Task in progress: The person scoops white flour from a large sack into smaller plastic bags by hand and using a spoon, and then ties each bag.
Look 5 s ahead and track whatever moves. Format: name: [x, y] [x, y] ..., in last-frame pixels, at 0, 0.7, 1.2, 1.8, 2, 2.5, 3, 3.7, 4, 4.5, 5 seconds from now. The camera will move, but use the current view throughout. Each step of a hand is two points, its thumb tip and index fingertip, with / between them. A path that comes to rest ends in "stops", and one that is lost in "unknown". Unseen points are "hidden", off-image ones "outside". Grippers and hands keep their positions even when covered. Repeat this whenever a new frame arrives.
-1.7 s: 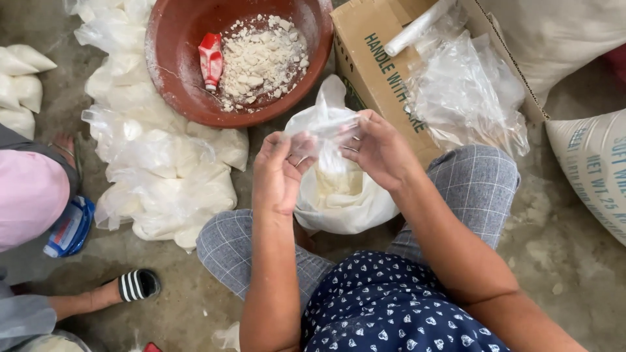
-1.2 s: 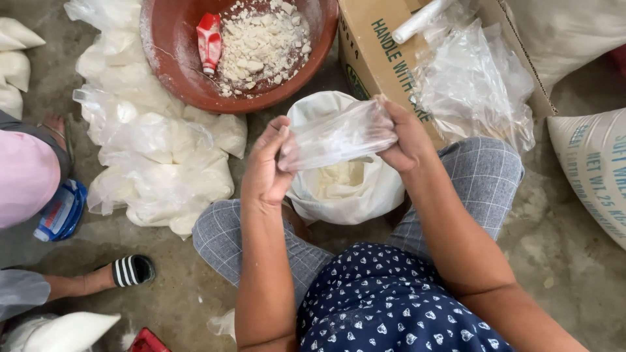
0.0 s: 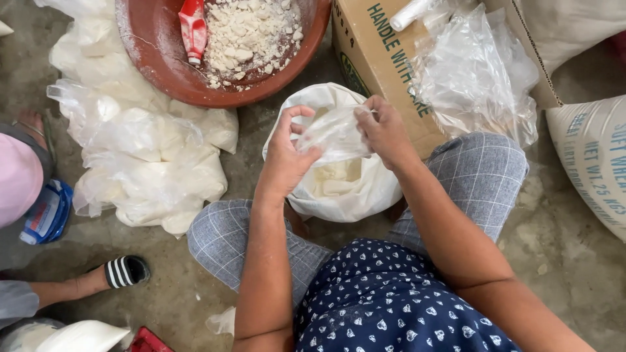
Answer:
small clear plastic bag: [333, 135] [317, 128] [304, 136] [290, 120] [288, 119] [290, 126] [293, 131] [301, 130] [309, 132] [304, 137] [290, 135]
metal spoon: hidden hidden hidden [350, 151] [349, 150] [342, 136] [338, 141] [367, 140] [390, 134] [323, 136] [361, 140]
left hand: [320, 148]/[311, 116] [310, 144]/[320, 110] [300, 155]/[307, 111] [276, 133]/[262, 97] [276, 132]/[261, 93] [270, 139]/[266, 101] [273, 141]/[280, 121] [290, 144]/[281, 104] [299, 143]/[296, 102] [285, 144]/[291, 110] [266, 141]/[266, 107]
right hand: [357, 110]/[360, 116] [325, 137]/[317, 129] [311, 140]/[305, 128] [364, 149]/[369, 134] [355, 160]/[355, 146] [361, 122]/[354, 126] [335, 139]/[335, 139] [383, 132]/[371, 134] [411, 124]/[398, 127] [330, 140]/[321, 136] [374, 130]/[370, 137]

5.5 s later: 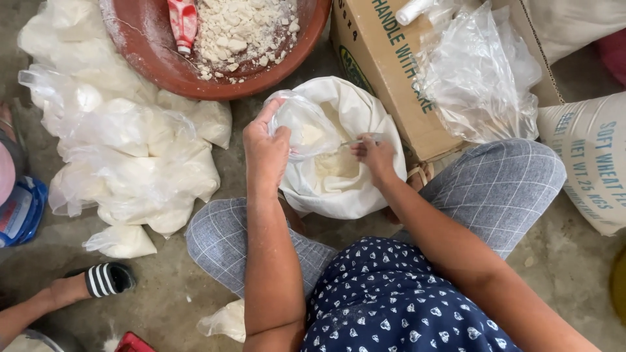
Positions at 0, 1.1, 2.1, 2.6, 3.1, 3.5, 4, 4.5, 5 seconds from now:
small clear plastic bag: [307, 127] [330, 136] [316, 128] [322, 130] [329, 135] [324, 124] [321, 124] [322, 125] [328, 127]
metal spoon: [354, 143] [382, 126] [364, 138] [406, 128] [355, 124] [407, 113] [356, 139] [366, 138] [412, 140]
left hand: [284, 134]/[283, 99] [305, 137]/[309, 100] [298, 133]/[296, 99] [302, 136]/[302, 101] [308, 139]/[310, 103] [302, 133]/[301, 96] [301, 132]/[301, 97] [302, 132]/[301, 98] [307, 136]/[310, 101]
right hand: [368, 136]/[358, 137] [402, 123]/[387, 120] [380, 130]/[372, 133] [427, 114]/[416, 119] [371, 119]/[363, 116] [431, 100]/[411, 109] [360, 131]/[355, 139] [382, 127]/[376, 131] [437, 122]/[425, 129]

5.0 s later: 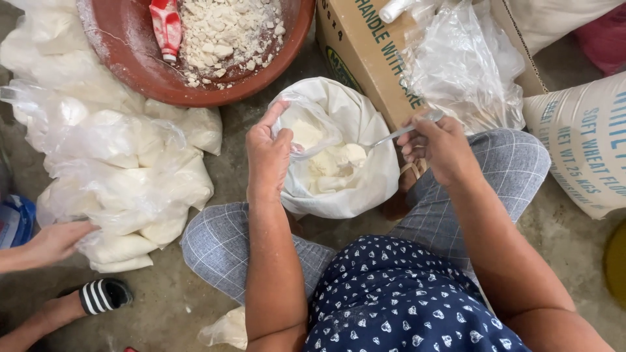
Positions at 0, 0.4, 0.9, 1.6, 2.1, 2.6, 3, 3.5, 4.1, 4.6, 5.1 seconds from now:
metal spoon: [391, 136] [331, 123] [382, 115] [340, 140] [387, 135] [355, 118] [382, 116] [344, 141] [354, 142] [400, 133] [345, 126]
right hand: [415, 117]/[404, 124] [346, 123]/[337, 118] [403, 104]/[390, 114] [350, 129]/[341, 129] [411, 124]/[400, 127] [379, 110]/[367, 110] [411, 103]/[394, 109] [349, 133]/[342, 137] [373, 133]/[366, 135] [432, 121]/[419, 124] [367, 126]/[355, 121]

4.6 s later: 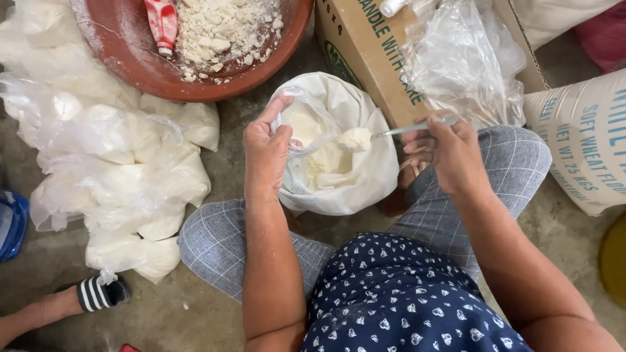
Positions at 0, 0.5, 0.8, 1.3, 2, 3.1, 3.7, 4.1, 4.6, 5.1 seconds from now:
small clear plastic bag: [304, 122] [307, 126] [301, 125] [302, 121] [307, 120] [307, 131] [305, 123] [298, 123] [305, 123] [317, 130]
metal spoon: [399, 130] [345, 122] [391, 123] [343, 141] [365, 147] [343, 125] [343, 136] [331, 145] [377, 142] [385, 116]
left hand: [290, 135]/[291, 96] [288, 138]/[291, 99] [283, 135]/[285, 96] [282, 133]/[283, 93] [287, 133]/[291, 94] [292, 141]/[294, 98] [283, 134]/[280, 95] [282, 135]/[278, 94] [289, 135]/[286, 93] [302, 140]/[305, 96]
right hand: [432, 118]/[418, 120] [368, 122]/[355, 117] [421, 117]/[409, 118] [354, 133]/[347, 128] [390, 147]/[378, 144] [369, 132]/[356, 124] [353, 133]/[346, 130] [347, 136]/[339, 133] [405, 136]/[393, 135] [422, 104]/[404, 103]

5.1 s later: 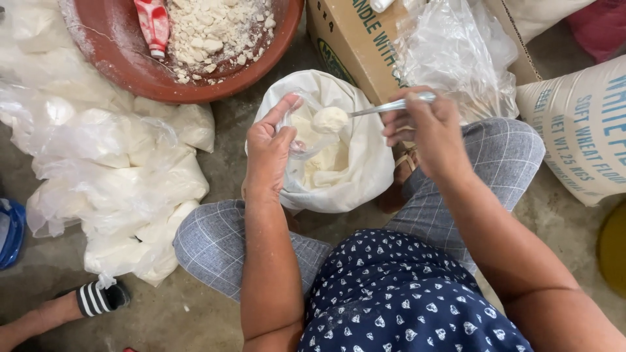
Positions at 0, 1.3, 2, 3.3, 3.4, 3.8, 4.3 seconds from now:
small clear plastic bag: [307, 126] [298, 138] [290, 130] [281, 122] stops
metal spoon: [374, 110] [331, 139] [365, 137] [334, 131] [330, 135] [324, 135] [372, 127]
left hand: [292, 136]/[293, 93] [269, 145]/[294, 130] [267, 138]/[273, 99] [255, 134]/[251, 96] [256, 135]/[252, 97] [255, 133]/[252, 96] [260, 134]/[259, 96]
right hand: [409, 96]/[392, 96] [342, 131]/[336, 134] [392, 124]/[380, 127] [341, 131]/[332, 128] [337, 130]/[328, 129] [344, 131]/[334, 131] [409, 117]/[394, 117]

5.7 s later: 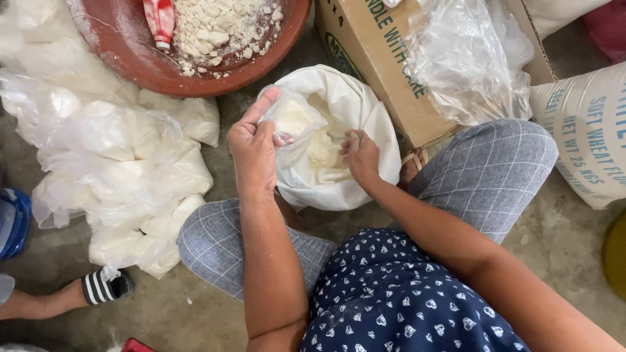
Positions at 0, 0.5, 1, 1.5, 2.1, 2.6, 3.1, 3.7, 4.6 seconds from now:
metal spoon: [340, 138] [352, 139] [393, 118] [350, 115] [350, 122] [351, 127] [368, 128] [346, 109] [345, 125]
right hand: [354, 136]/[345, 136] [377, 132]/[366, 133] [441, 107]/[420, 107] [381, 123]/[365, 115] [355, 127]/[350, 117] [364, 120]/[355, 120] [400, 122]/[387, 122] [372, 97]/[357, 103] [359, 122]/[349, 119]

